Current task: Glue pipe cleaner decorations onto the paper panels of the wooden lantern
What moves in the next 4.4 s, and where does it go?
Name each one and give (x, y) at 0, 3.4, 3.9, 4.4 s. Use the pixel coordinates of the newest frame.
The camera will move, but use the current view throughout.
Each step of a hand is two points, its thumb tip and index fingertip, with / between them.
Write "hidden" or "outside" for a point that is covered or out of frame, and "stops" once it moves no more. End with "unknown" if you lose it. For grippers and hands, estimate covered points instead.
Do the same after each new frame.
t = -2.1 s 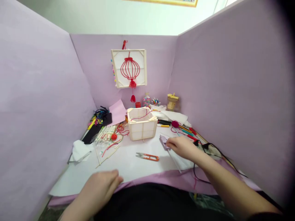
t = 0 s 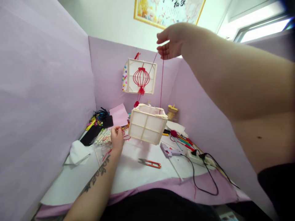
wooden lantern with paper panels and red string handle: (147, 125) (170, 114) (178, 113) (164, 130)
left hand: (120, 129)/(120, 128) (134, 137)/(127, 125) (142, 142)/(141, 132) (130, 142)/(121, 125)
right hand: (158, 40)/(160, 44) outside outside (179, 30)/(185, 29)

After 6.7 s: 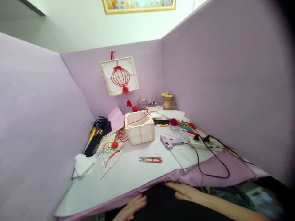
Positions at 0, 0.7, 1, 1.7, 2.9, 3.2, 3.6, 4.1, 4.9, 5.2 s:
orange thread snips: (151, 160) (151, 160) (151, 160) (151, 160) (146, 161) (148, 156) (156, 147) (151, 154) (157, 147) (156, 148)
green yarn strand: hidden hidden hidden hidden (116, 140) (110, 136) (137, 147) (143, 155) (142, 150) (144, 154)

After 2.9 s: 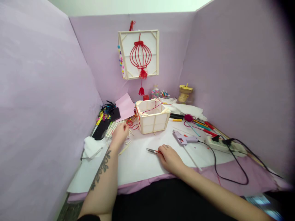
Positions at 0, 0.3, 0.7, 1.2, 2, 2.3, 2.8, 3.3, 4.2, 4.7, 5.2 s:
orange thread snips: (156, 152) (160, 148) (173, 141) (166, 147) (177, 142) (175, 142) (174, 142) (189, 139) (165, 154) (167, 151) (172, 140)
green yarn strand: (126, 127) (122, 122) (151, 137) (156, 147) (155, 141) (159, 147) (162, 145) (163, 139) (156, 144) stops
left hand: (128, 127)/(128, 129) (121, 121)/(118, 122) (149, 138)/(149, 136) (152, 144)/(155, 144) (144, 138)/(147, 139) (157, 143)/(160, 138) (160, 146)/(161, 148) (155, 143)/(156, 145) (156, 142)/(156, 145) (153, 144)/(154, 146) (152, 142)/(154, 141)
right hand: (159, 153)/(159, 154) (162, 150)/(161, 152) (164, 142)/(164, 139) (157, 150)/(159, 153) (169, 147)/(169, 149) (166, 147)/(166, 150) (166, 146)/(166, 149) (179, 137)/(179, 139) (162, 148)/(158, 152) (165, 144)/(161, 149) (166, 145)/(164, 143)

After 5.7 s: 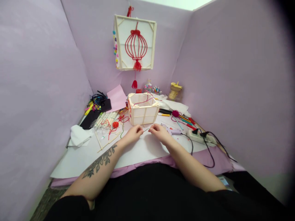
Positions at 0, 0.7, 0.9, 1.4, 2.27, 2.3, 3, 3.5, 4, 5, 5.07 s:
left hand: (143, 132)/(143, 133) (148, 130)/(147, 132) (149, 130)/(148, 131) (148, 131)/(148, 131) (148, 130)/(148, 132) (148, 130)/(148, 132) (149, 131)/(147, 133) (146, 129)/(143, 130) (148, 131)/(143, 128) (149, 131)/(141, 126) (150, 131)/(141, 126)
right hand: (150, 130)/(151, 131) (148, 123)/(148, 121) (147, 123)/(148, 120) (148, 123)/(148, 120) (147, 125)/(147, 122) (147, 125)/(147, 122) (145, 125)/(145, 123) (148, 124)/(148, 122) (146, 125)/(146, 123) stops

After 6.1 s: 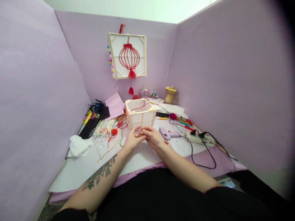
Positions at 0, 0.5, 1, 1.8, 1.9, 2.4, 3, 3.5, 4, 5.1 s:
left hand: (148, 136)/(141, 127) (148, 138)/(139, 126) (148, 137)/(138, 126) (142, 130)/(132, 122) (142, 130)/(132, 122) (144, 131)/(133, 123) (142, 130)/(135, 123) (144, 136)/(141, 125) (145, 137)/(141, 125) (141, 136)/(142, 138)
right hand: (142, 131)/(143, 130) (143, 131)/(143, 129) (142, 131)/(143, 130) (141, 133)/(141, 135) (140, 133)/(141, 136) (141, 135)/(142, 138) (139, 135)/(140, 137) (143, 134)/(145, 136) (144, 137)/(146, 139) (147, 134)/(146, 134)

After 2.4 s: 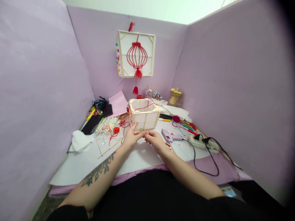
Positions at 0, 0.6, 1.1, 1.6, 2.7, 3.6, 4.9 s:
orange thread snips: (168, 145) (168, 145) (168, 145) (168, 145) (168, 145) (168, 145) (151, 141)
left hand: (147, 132)/(136, 123) (145, 130)/(138, 123) (147, 136)/(144, 125) (147, 137)/(144, 125) (143, 136)/(145, 138) stops
right hand: (143, 135)/(145, 138) (142, 135)/(143, 137) (146, 135)/(148, 137) (146, 137)/(148, 140) (150, 135)/(148, 135) (156, 132)/(156, 134) (148, 138)/(149, 141)

